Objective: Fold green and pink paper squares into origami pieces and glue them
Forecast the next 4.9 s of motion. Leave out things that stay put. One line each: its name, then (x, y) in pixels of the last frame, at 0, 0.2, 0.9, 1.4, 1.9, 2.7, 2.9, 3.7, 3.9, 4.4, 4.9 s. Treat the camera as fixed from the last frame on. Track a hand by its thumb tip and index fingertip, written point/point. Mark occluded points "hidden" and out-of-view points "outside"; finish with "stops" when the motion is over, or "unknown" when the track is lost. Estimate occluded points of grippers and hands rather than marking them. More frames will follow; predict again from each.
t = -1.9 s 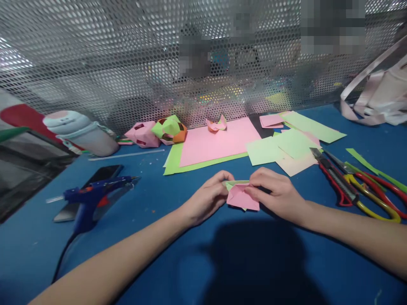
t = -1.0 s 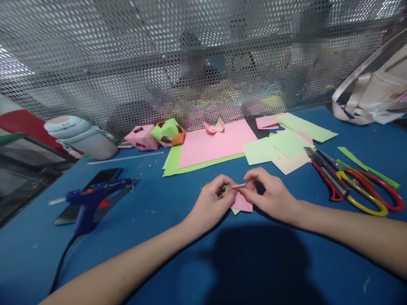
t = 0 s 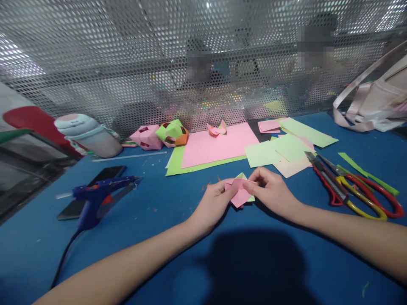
pink and green folded origami piece: (240, 191) (240, 191) (240, 192) (237, 187) (241, 193) (245, 201) (246, 202) (241, 200) (239, 198) (243, 204) (247, 202)
left hand: (240, 183)/(246, 194) (240, 184)/(246, 193) (238, 184)/(243, 191) (237, 180)/(238, 192) (241, 183)/(246, 187) (245, 188)/(240, 199) (247, 190)/(242, 200) (242, 190)/(240, 192) (241, 189)/(240, 190) (242, 195)/(242, 199) (246, 195)/(240, 203)
right hand: (245, 183)/(252, 186) (244, 183)/(251, 186) (245, 185)/(251, 187) (247, 183)/(254, 190) (245, 186)/(249, 186) (245, 189)/(245, 189) (248, 187)/(249, 195) (245, 189)/(249, 193) (243, 189)/(249, 194) (241, 190)/(238, 192) (247, 179)/(243, 187)

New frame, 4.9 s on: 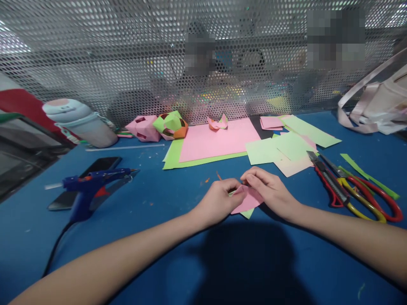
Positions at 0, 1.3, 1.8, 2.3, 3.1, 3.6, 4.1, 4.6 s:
pink and green folded origami piece: (247, 200) hidden hidden (79, 205) (199, 190) (206, 202) (211, 213) (208, 218)
blue hot glue gun: (91, 186) (82, 190) (91, 187) (124, 191) (212, 204) (223, 178) (224, 184) (223, 186)
right hand: (248, 177)/(244, 185) (79, 204)/(102, 190) (65, 195)/(85, 186) unknown

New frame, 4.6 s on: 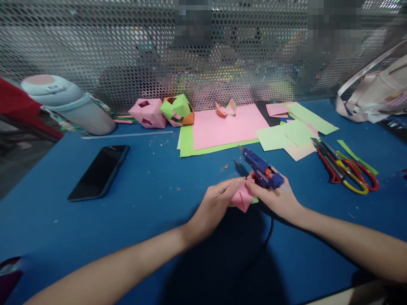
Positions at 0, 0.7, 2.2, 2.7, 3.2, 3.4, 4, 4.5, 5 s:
pink and green folded origami piece: (243, 197) (243, 195) (230, 185) stops
blue hot glue gun: (262, 169) (263, 169) (259, 200) (257, 198) (258, 198) (261, 196) (258, 197) (259, 196) (260, 195)
left hand: (241, 181)/(253, 182) (240, 182)/(249, 183) (235, 180)/(233, 181) (236, 180)/(236, 178) stops
right hand: (250, 183)/(251, 178) (251, 181)/(253, 177) (257, 208)/(259, 208) (257, 206)/(262, 208) (258, 206)/(263, 208) stops

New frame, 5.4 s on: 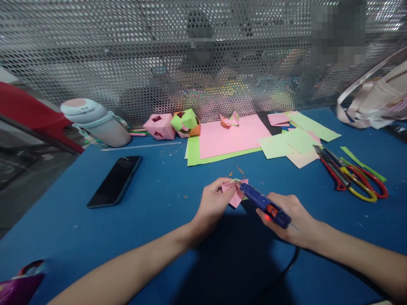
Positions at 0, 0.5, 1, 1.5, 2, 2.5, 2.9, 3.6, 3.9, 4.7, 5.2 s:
pink and green folded origami piece: (235, 193) (235, 193) (228, 183) (236, 196) (256, 237) (254, 231) (254, 234) (256, 238) (257, 239) (254, 227) (248, 212)
blue hot glue gun: (265, 205) (265, 205) (272, 186) (267, 183) stops
left hand: (240, 185)/(238, 185) (239, 185)/(238, 184) (231, 181)/(228, 177) (240, 193)/(236, 191) (258, 222)/(256, 228) (252, 214)/(252, 219) (249, 212)/(251, 222) (253, 217)/(255, 227) (253, 220)/(255, 228) (249, 212)/(250, 211) (240, 204)/(236, 209)
right hand: (261, 212)/(269, 215) (261, 211)/(269, 215) (265, 196)/(269, 197) (282, 186)/(280, 174) (261, 217)/(261, 220) (260, 214)/(262, 222) (262, 216)/(257, 220) (263, 218)/(259, 222) (259, 220)/(257, 227) (262, 217)/(254, 218) (261, 220)/(254, 197)

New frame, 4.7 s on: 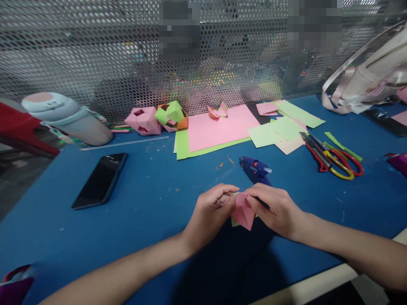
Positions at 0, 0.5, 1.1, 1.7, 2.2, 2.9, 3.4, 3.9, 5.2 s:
pink and green folded origami piece: (243, 210) (237, 197) (233, 192) (228, 185) (242, 201) (248, 213) (246, 222) (235, 197) (228, 189)
blue hot glue gun: (254, 169) (254, 169) (254, 169) (254, 169) (254, 169) (254, 169) (254, 169) (254, 169) (251, 193)
left hand: (238, 197)/(239, 196) (230, 190)/(226, 196) (227, 192)/(217, 195) (225, 183)/(215, 189) (235, 200)/(230, 201) (245, 200)/(252, 209) (243, 201)/(247, 209) (233, 185)/(235, 188) (228, 177)/(227, 184)
right hand: (250, 200)/(243, 202) (249, 203)/(242, 183) (258, 202)/(257, 211) (259, 201)/(257, 208) (251, 201)/(251, 196) (251, 197)/(251, 204) (250, 204)/(252, 215) (290, 184)/(282, 185) (252, 203)/(252, 198)

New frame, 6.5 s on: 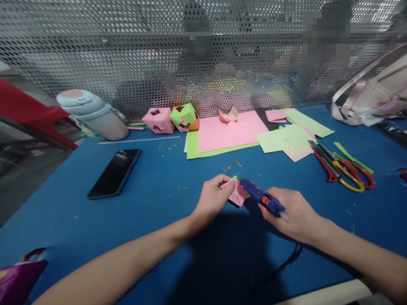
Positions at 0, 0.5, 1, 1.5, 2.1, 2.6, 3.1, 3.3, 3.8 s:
pink and green folded origami piece: (237, 191) (236, 194) (236, 194) (238, 194) (236, 195) (236, 192) (238, 190) (240, 196) (251, 215)
blue hot glue gun: (261, 198) (259, 201) (260, 201) (263, 200) (261, 204) (263, 200) (271, 173) (266, 174) (268, 175)
left hand: (237, 181)/(235, 187) (238, 183)/(236, 188) (238, 185)/(237, 188) (238, 184)/(237, 188) (239, 185)/(237, 189) (238, 181)/(235, 187) (236, 182)/(234, 186) (239, 187)/(237, 191) (248, 202)/(248, 207)
right hand: (263, 207)/(268, 207) (263, 209)/(268, 211) (263, 209)/(268, 210) (264, 208)/(270, 209) (264, 210)/(269, 211) (265, 208)/(272, 209) (266, 182)/(271, 183) (264, 183)/(273, 180) (260, 210)/(257, 204)

